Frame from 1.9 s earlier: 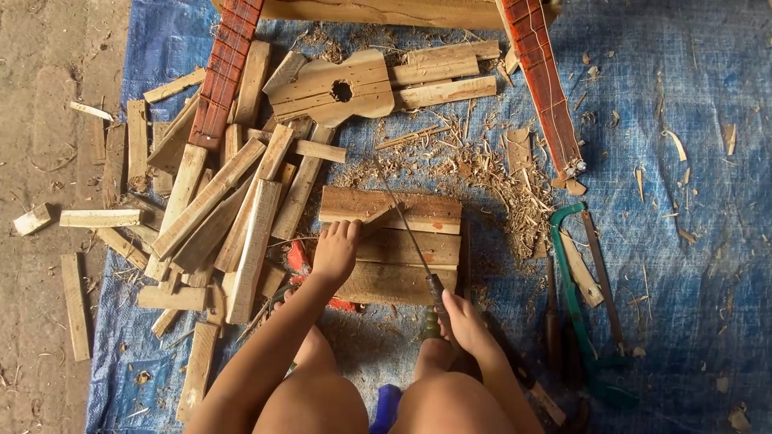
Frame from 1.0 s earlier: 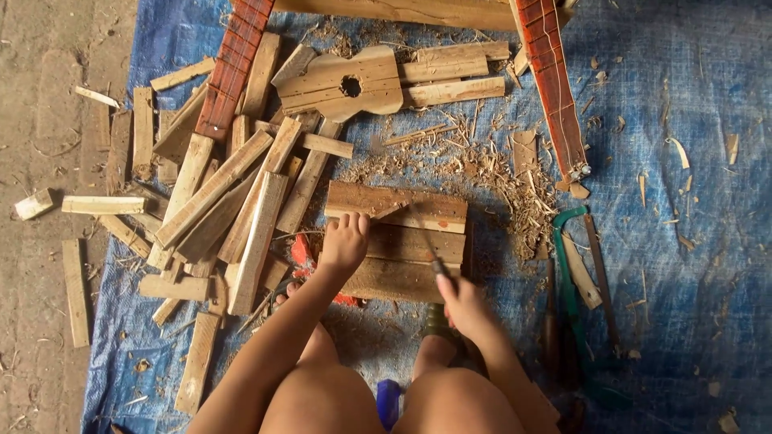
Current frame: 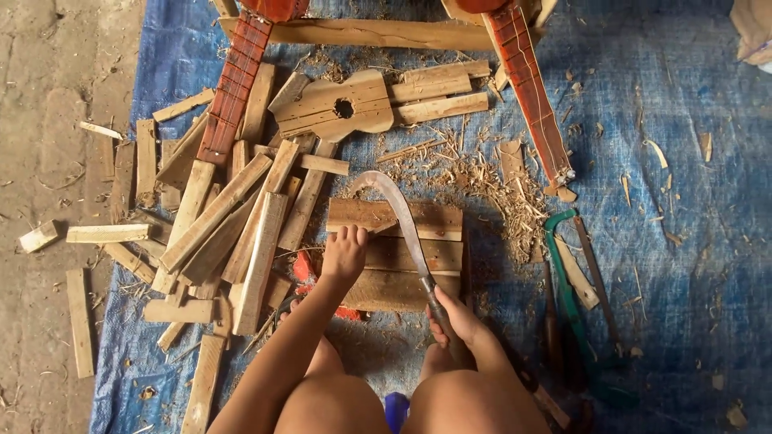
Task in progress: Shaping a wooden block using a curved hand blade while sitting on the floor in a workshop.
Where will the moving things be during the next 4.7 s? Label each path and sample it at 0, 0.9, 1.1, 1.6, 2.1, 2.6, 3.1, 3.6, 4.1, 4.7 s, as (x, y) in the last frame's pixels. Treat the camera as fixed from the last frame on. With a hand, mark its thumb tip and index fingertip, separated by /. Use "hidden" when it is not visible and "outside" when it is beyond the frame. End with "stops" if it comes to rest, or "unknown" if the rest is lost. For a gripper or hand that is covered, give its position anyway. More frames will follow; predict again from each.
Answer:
curved sickle blade with dark handle: (417, 253) (419, 234) (450, 212) (414, 253) (428, 253) (410, 244) (411, 240) (405, 241) (420, 250) (409, 245)
right hand: (436, 285)/(428, 319) (431, 279)/(429, 304) (453, 274)/(445, 296) (432, 283)/(423, 319) (431, 274)/(432, 304) (430, 276)/(421, 308) (424, 273)/(428, 300) (423, 270)/(418, 300) (422, 272)/(427, 292) (425, 289)/(423, 296)

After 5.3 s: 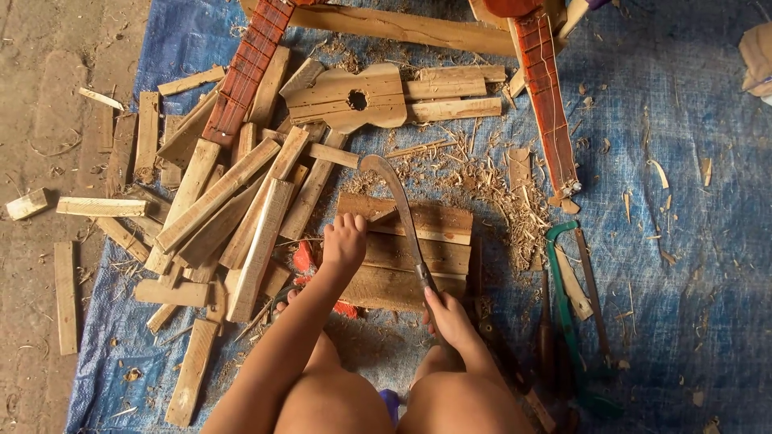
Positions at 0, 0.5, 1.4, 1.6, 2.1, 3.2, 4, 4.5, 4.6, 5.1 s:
curved sickle blade with dark handle: (414, 244) (433, 214) (410, 232) (436, 200) (410, 229) (405, 230) (409, 229) (415, 211) (428, 195) (406, 228)
right hand: (425, 289)/(423, 308) (439, 275)/(445, 285) (423, 276)/(424, 298) (445, 260)/(446, 275) (422, 272)/(432, 295) (422, 267)/(419, 297) (420, 271)/(435, 287) (430, 260)/(434, 277) (443, 255)/(444, 271) (422, 265)/(429, 289)

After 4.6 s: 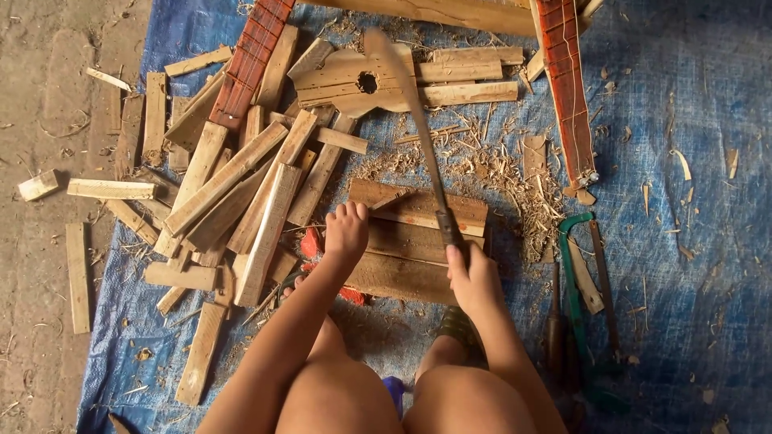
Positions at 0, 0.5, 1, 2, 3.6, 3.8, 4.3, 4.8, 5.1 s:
curved sickle blade with dark handle: (437, 184) (413, 217) (455, 183) (426, 206) (416, 224) (411, 223) (412, 217) (415, 208) (419, 207)
right hand: (450, 247)/(451, 263) (428, 257)/(435, 280) (454, 259)/(462, 257) (439, 255)/(445, 272) (432, 263)/(438, 275) (430, 258)/(437, 270) (424, 257)/(435, 269) (434, 255)/(432, 269) (428, 253)/(438, 263)

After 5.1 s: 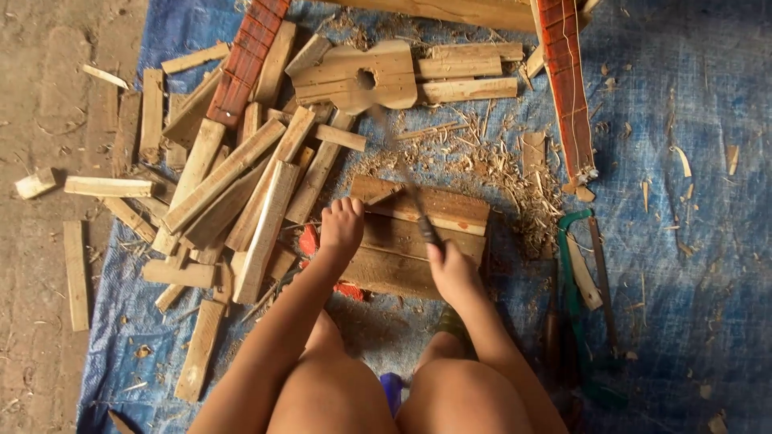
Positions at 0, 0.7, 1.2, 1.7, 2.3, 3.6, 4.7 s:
right hand: (428, 248)/(438, 258) (432, 245)/(431, 266) (425, 244)/(432, 262) (430, 239)/(429, 260) (428, 252)/(442, 265) (429, 251)/(427, 272) (430, 251)/(426, 276)

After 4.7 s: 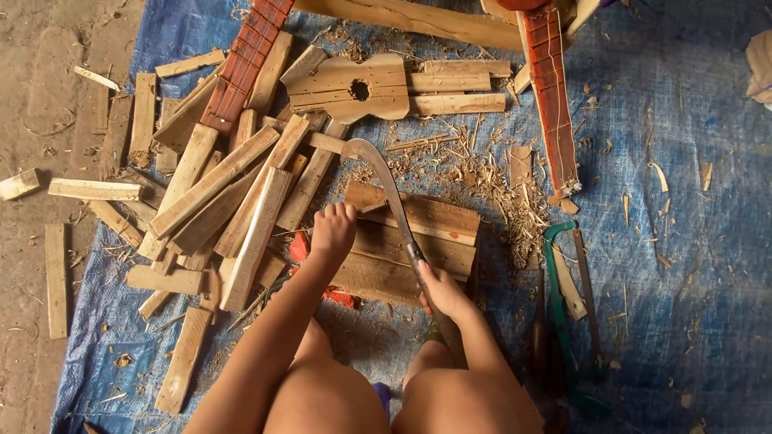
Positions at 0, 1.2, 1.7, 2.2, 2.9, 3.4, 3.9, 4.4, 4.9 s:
curved sickle blade with dark handle: (404, 225) (403, 225) (412, 206) (402, 226) (425, 185) (406, 227) (403, 223) (398, 229) (402, 229)
right hand: (422, 262)/(417, 287) (420, 264)/(427, 280) (427, 253)/(426, 275) (414, 262)/(428, 277) (444, 244)/(434, 262) (422, 265)/(429, 280) (425, 259)/(419, 283) (415, 267)/(426, 279) (416, 266)/(426, 280)

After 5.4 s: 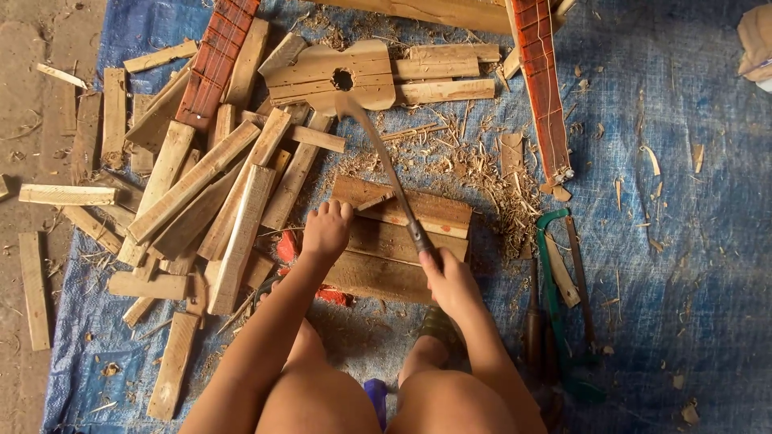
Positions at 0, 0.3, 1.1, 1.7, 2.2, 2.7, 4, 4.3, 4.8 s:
right hand: (425, 252)/(426, 269) (413, 259)/(428, 270) (422, 252)/(433, 265) (413, 254)/(419, 274) (414, 252)/(418, 271) (409, 257)/(425, 271) (408, 250)/(418, 269) (411, 249)/(410, 270) (406, 250)/(424, 260)

